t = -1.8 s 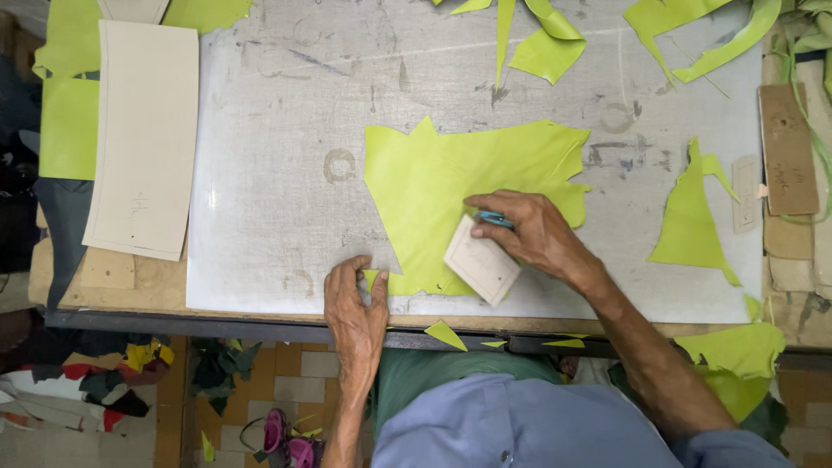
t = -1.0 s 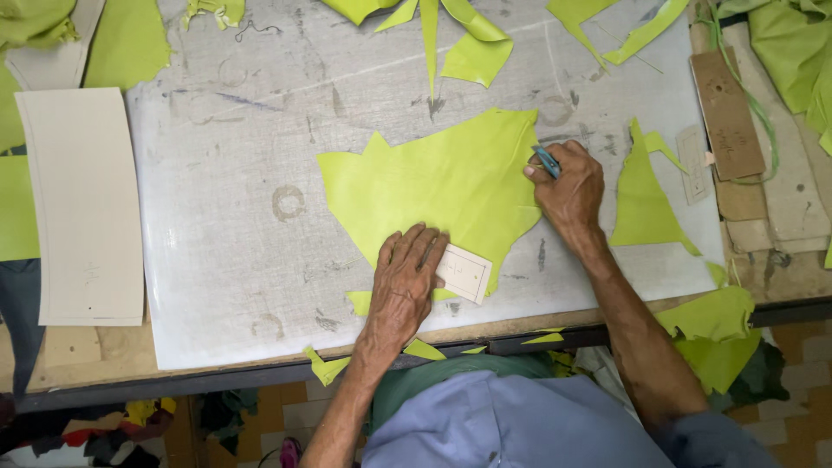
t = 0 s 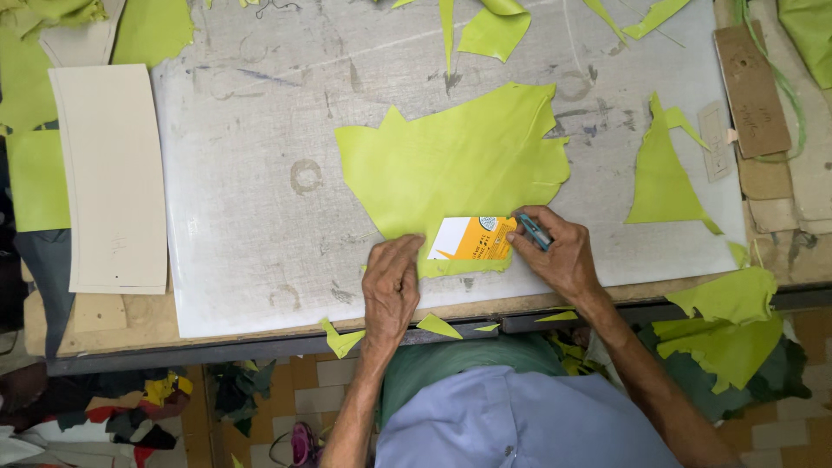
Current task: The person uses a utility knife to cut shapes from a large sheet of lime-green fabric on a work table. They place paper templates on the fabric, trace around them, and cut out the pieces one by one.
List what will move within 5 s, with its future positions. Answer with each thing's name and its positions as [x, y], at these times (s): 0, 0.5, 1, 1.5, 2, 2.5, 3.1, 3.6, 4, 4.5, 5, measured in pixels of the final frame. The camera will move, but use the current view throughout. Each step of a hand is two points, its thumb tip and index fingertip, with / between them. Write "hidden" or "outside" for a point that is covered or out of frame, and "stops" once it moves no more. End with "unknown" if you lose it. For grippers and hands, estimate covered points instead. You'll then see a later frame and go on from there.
blue utility knife: [534, 231] [531, 230] [535, 235] [530, 235] [537, 232] [517, 210] [518, 209] [538, 261] [498, 247] [507, 302] [591, 246]
wide card template with orange-printed back: [472, 239] [465, 236] [473, 240] [476, 243] [470, 241] [455, 234] stops
small lime-green fabric scrap: hidden hidden hidden hidden hidden hidden hidden hidden hidden [495, 228] [581, 229]
left hand: [408, 261]/[422, 238] [431, 264]/[431, 248] [441, 267]/[445, 250] [435, 273]/[447, 254] [434, 271]/[448, 250] [455, 276]/[443, 237] [462, 279]/[453, 241] [443, 260]/[461, 235] [445, 260]/[478, 228] [446, 260]/[472, 229] [439, 266]/[469, 230]
right hand: [510, 238]/[516, 215] [511, 234]/[513, 212] [514, 235]/[516, 214] [515, 234]/[516, 215] [523, 239]/[522, 211] [462, 220]/[442, 208] [457, 229]/[445, 210] [530, 232]/[527, 224] [492, 235]/[499, 225] [499, 308]/[499, 286] [587, 262]/[607, 222]

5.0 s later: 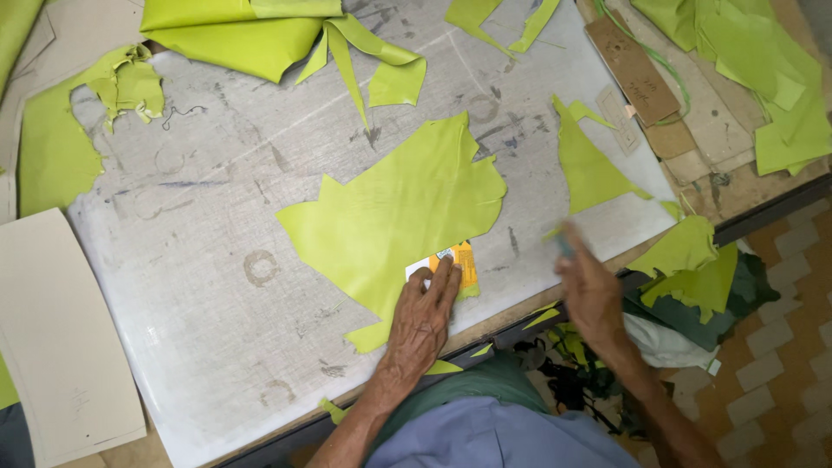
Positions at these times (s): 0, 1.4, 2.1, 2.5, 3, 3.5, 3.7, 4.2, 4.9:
blue utility knife: [566, 247] [434, 355] [501, 301] [536, 273] [556, 262] [467, 283] [456, 307] [566, 241] [482, 102]
large lime-green fabric sheet: [397, 214] [397, 214] [397, 214] [397, 214] [397, 214] [397, 214] [397, 214] [397, 214] [404, 176]
wide card template with orange-printed back: [445, 269] [445, 269] [445, 269] [445, 269] [449, 286] hidden hidden hidden hidden
lime-green four-sided fabric cutout: hidden hidden hidden hidden hidden [216, 286] [149, 289] stops
small lime-green fabric scrap: [551, 234] [617, 209] stops
thin lime-green fabric strip: hidden hidden hidden [450, 304] [450, 304] [450, 304] [429, 313] [529, 304] [529, 304]
left hand: [437, 309]/[455, 267] [435, 278]/[437, 276] [450, 267]/[459, 258] [449, 277]/[454, 266] [452, 314]/[446, 287] [213, 301]/[188, 278] [151, 302]/[123, 285] [262, 253]/[254, 236] [389, 254]/[377, 255]
right hand: [566, 262]/[572, 223] [445, 375]/[430, 339] [459, 325]/[421, 312] [550, 283]/[511, 270] [506, 286]/[465, 273] [463, 310]/[469, 277] [454, 315]/[458, 304] [536, 245]/[548, 226] [473, 111]/[483, 91]

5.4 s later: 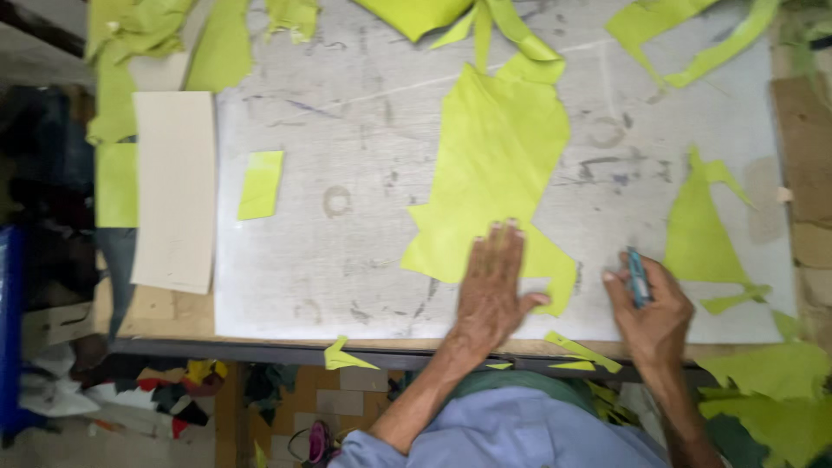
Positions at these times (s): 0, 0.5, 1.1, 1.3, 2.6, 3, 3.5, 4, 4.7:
blue utility knife: [637, 278] [632, 323] [491, 350] [506, 340] [536, 263] [501, 270] [511, 269] [513, 258] [462, 202]
large lime-green fabric sheet: [494, 175] [465, 145] stops
wide card template with orange-printed back: hidden hidden [408, 308] [441, 323] [478, 246] [443, 247] [448, 244] [444, 243] hidden
lime-green four-sided fabric cutout: [260, 185] [248, 186] [398, 284] [426, 289] [383, 180] stops
left hand: [548, 300]/[514, 234] [263, 205]/[204, 191] [374, 289]/[385, 282] [402, 300]/[409, 285] [458, 273]/[441, 248] [413, 273]/[403, 246] [418, 274]/[413, 248] [411, 271]/[419, 247] [442, 286]/[420, 241]
right hand: [609, 279]/[626, 258] [605, 319]/[622, 311] [467, 337]/[483, 312] [475, 329]/[488, 315] [524, 265]/[529, 250] [483, 270]/[490, 252] [495, 269]/[498, 252] [503, 268]/[508, 242] [408, 216]/[388, 208]

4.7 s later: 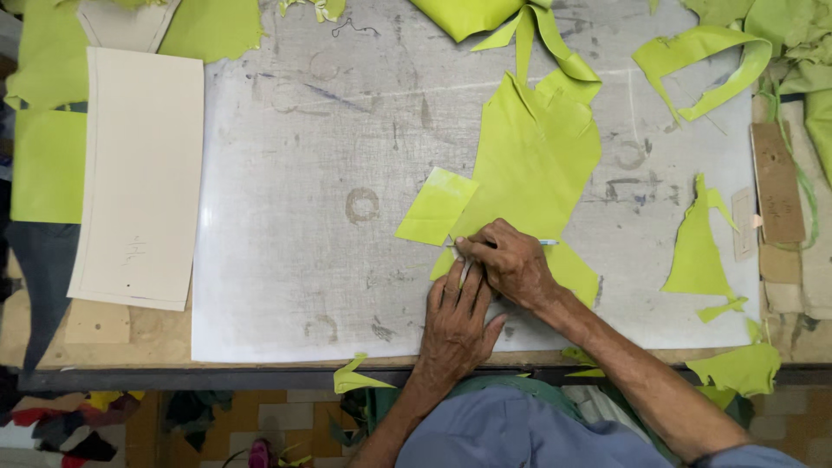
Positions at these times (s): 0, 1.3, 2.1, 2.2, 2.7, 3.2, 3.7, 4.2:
blue utility knife: [536, 242] hidden [510, 299] [484, 289] [494, 288] [504, 288] hidden hidden
wide card template with orange-printed back: hidden [506, 269] [506, 269] [506, 269] [506, 269] [506, 269] [506, 269] [513, 298]
left hand: [502, 319]/[486, 275] [526, 327]/[509, 273] [506, 252]/[525, 265] [504, 255]/[528, 265] [500, 255]/[526, 265] [503, 253]/[512, 255] [493, 256]/[505, 264] [485, 307]/[517, 279]
right hand: [475, 249]/[458, 240] [539, 261]/[534, 249] [513, 316]/[512, 290] [486, 301]/[483, 271] [474, 295]/[469, 273] [516, 307]/[476, 281] [541, 309]/[500, 284] [583, 336]/[557, 296]

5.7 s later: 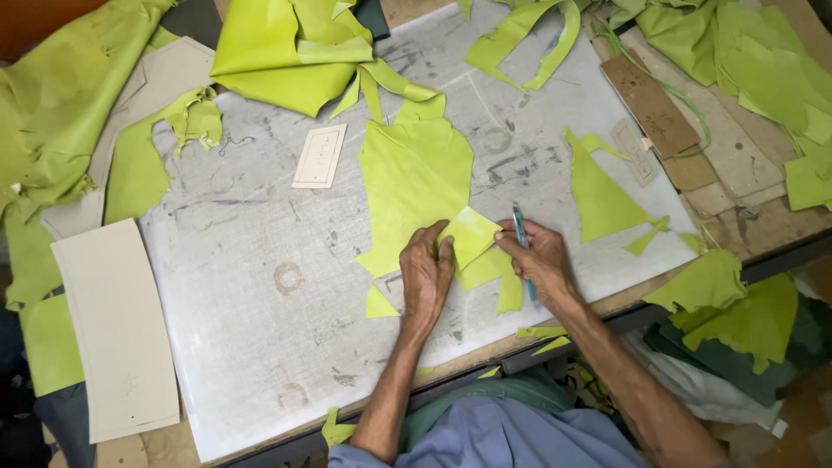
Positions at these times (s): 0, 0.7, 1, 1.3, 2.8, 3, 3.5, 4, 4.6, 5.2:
blue utility knife: [523, 247] [826, 183] [831, 195] [786, 211] [550, 333] [575, 318] [716, 255] [675, 181] [565, 339] [536, 321]
wide card template with orange-printed back: [318, 156] [320, 143] [317, 161] [339, 161] hidden hidden hidden hidden hidden hidden
narrow card template with orange-printed back: [634, 152] [634, 152] [634, 152] [634, 152] [634, 152] [634, 152] [634, 152] [639, 170] [540, 306] [472, 300]
lime-green four-sided fabric cutout: [468, 237] [758, 132] [782, 117] [782, 117] [782, 117] [782, 117] [782, 117] [782, 117] hidden hidden
lime-green four-sided fabric cutout: [478, 265] [747, 142] outside outside outside outside outside hidden hidden hidden
left hand: [447, 241]/[443, 223] [319, 181]/[302, 173] [325, 186]/[299, 167] [326, 182]/[314, 176] outside outside [562, 348]/[507, 277] [491, 302]/[434, 256] [515, 325]/[508, 307] [433, 294]/[443, 268]
right hand: [498, 241]/[498, 233] [801, 163]/[816, 165] [808, 177]/outside [762, 203]/[794, 186] [535, 337]/[537, 321] [559, 325]/[558, 305] [692, 257]/[696, 241] [643, 201]/[668, 184] [528, 323]/[528, 322] [500, 317]/[498, 309]

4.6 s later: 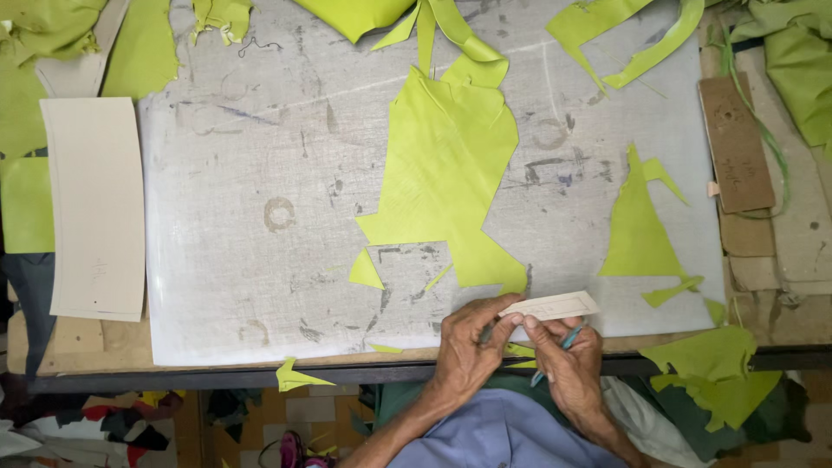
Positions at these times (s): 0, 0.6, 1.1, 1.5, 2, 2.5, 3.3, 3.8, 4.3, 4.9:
blue utility knife: [564, 346] [540, 320] [519, 270] [516, 280] [520, 279] [516, 280] [502, 179] [536, 179] [480, 217] hidden
narrow card template with orange-printed back: [550, 307] [480, 281] [475, 250] [475, 249] [475, 249] [475, 245] [464, 234] stops
left hand: [518, 321]/[516, 299] [442, 266]/[460, 243] [443, 243]/[448, 215] [466, 265]/[456, 236] [470, 268]/[458, 235] [469, 266]/[464, 238] [460, 254]/[450, 229] [462, 257]/[452, 227] stops
right hand: [531, 319]/[532, 317] [504, 305]/[505, 296] [490, 274]/[505, 266] [499, 278]/[504, 265] [505, 280]/[507, 266] [502, 278]/[505, 271] [461, 200]/[433, 192] [480, 203]/[465, 192] [480, 224]/[480, 211] [499, 278]/[493, 251]

